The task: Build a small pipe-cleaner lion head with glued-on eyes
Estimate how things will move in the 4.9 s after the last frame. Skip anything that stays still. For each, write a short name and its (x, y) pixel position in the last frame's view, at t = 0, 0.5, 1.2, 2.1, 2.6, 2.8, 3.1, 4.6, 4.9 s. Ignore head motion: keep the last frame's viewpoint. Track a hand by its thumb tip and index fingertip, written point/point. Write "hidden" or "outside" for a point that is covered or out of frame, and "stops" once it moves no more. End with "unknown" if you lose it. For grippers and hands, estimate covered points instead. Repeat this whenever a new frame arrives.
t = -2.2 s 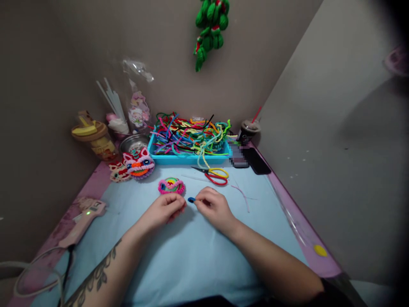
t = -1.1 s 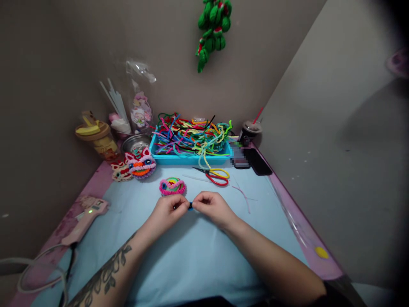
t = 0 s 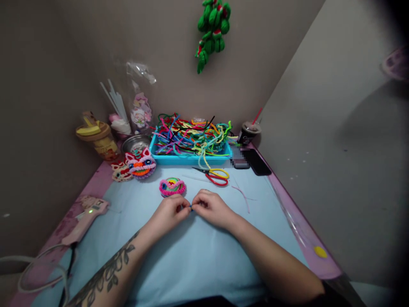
blue and black pipe-cleaner eye: (191, 207) (188, 196) (193, 201) (192, 197) (193, 198) (196, 195) stops
pink hot glue gun: (87, 217) (87, 217) (87, 217) (87, 217) (87, 217) (87, 217) hidden (61, 220) (61, 220)
left hand: (190, 209)/(191, 212) (190, 196)/(186, 200) (193, 204)/(190, 208) (191, 201)/(189, 204) (190, 203)/(189, 202) (169, 185)/(166, 192) (127, 196)/(120, 191) (75, 232)/(82, 226) (86, 231)/(93, 219)
right hand: (194, 207)/(193, 208) (192, 198)/(193, 198) (195, 200)/(197, 202) (194, 197)/(197, 201) (195, 197)/(197, 200) (198, 194)/(200, 196) stops

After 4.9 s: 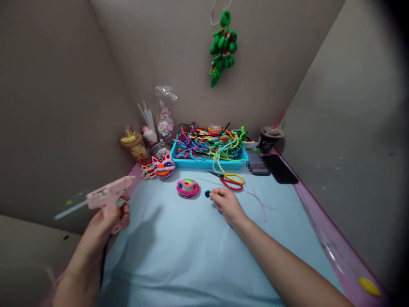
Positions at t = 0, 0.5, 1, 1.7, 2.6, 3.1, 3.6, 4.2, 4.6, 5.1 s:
blue and black pipe-cleaner eye: (208, 194) (208, 192) (237, 206) (239, 207) (238, 204) (231, 189) (222, 187) (206, 188) (196, 186) (194, 186)
pink hot glue gun: (110, 197) (176, 203) (201, 216) (204, 217) (204, 218) (173, 213) (116, 208) (113, 217) stops
left hand: (123, 207)/(127, 202) (184, 212)/(185, 217) (210, 235)/(210, 237) (213, 233)/(211, 241) (212, 235)/(211, 240) (178, 228)/(177, 206) (117, 216)/(113, 213) (159, 181)/(162, 173) (176, 189)/(174, 176) (187, 197)/(178, 173)
right hand: (210, 194)/(211, 197) (211, 193)/(213, 195) (232, 205)/(232, 208) (234, 205)/(234, 209) (235, 202)/(233, 206) (231, 189)/(229, 192) (221, 189)/(223, 189) (207, 189)/(209, 191) (198, 187)/(199, 189) (196, 187)/(197, 189)

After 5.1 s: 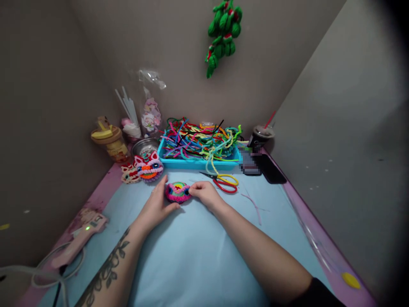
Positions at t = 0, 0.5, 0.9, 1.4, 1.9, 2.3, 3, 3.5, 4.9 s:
left hand: (178, 204)/(167, 176) (180, 202)/(167, 176) (180, 202)/(167, 176) (178, 202)/(164, 176) (179, 202)/(165, 176) (178, 202)/(164, 176) (179, 202)/(164, 178) (167, 193)/(168, 191) (167, 201)/(170, 192)
right hand: (189, 191)/(190, 194) (188, 191)/(188, 195) (187, 191)/(188, 195) (189, 191)/(189, 192) (187, 194)/(186, 194) (194, 188)/(190, 190) (188, 193)/(186, 193) (189, 193)/(188, 192) (196, 194)/(186, 186)

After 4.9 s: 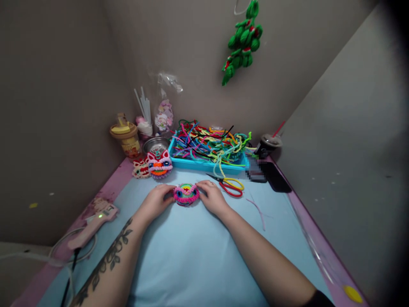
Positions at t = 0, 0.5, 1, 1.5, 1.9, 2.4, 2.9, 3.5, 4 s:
left hand: (175, 198)/(178, 190) (176, 197)/(180, 192) (176, 198)/(181, 189) (174, 195)/(178, 187) (178, 198)/(181, 191) (174, 195)/(178, 198) (176, 196)/(176, 195) (180, 197)/(179, 195) (172, 191)/(173, 194)
right hand: (202, 194)/(194, 185) (201, 191)/(194, 189) (200, 194)/(193, 190) (200, 194)/(194, 186) (197, 196)/(191, 190) (206, 198)/(195, 199) (198, 194)/(195, 194) (194, 195)/(193, 195) (202, 191)/(199, 194)

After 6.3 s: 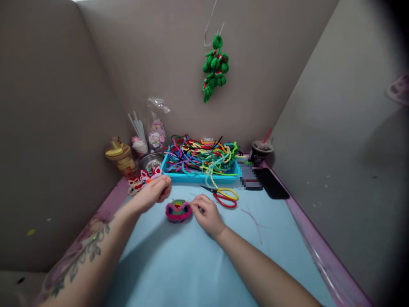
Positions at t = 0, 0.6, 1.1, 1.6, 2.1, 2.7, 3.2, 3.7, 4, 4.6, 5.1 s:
left hand: (168, 180)/(166, 189) (182, 217)/(181, 223) (183, 217)/(182, 226) (184, 217)/(184, 221) (181, 214)/(180, 224) stops
right hand: (193, 206)/(188, 207) (184, 219)/(180, 217) (186, 220)/(183, 223) (188, 214)/(187, 219) (186, 217)/(181, 220) (183, 215)/(177, 216) (183, 217)/(177, 219) stops

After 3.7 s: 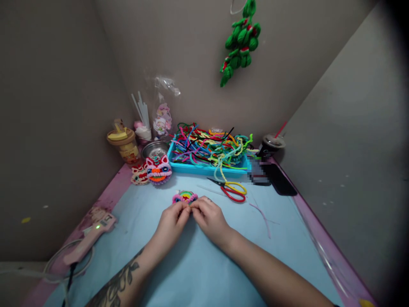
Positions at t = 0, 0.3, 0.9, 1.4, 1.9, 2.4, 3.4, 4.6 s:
right hand: (194, 209)/(189, 211) (195, 207)/(190, 209) (194, 207)/(189, 209) (193, 208)/(189, 211) (195, 207)/(192, 211) (192, 208)/(188, 210) (199, 206)/(197, 211) (189, 209)/(187, 210)

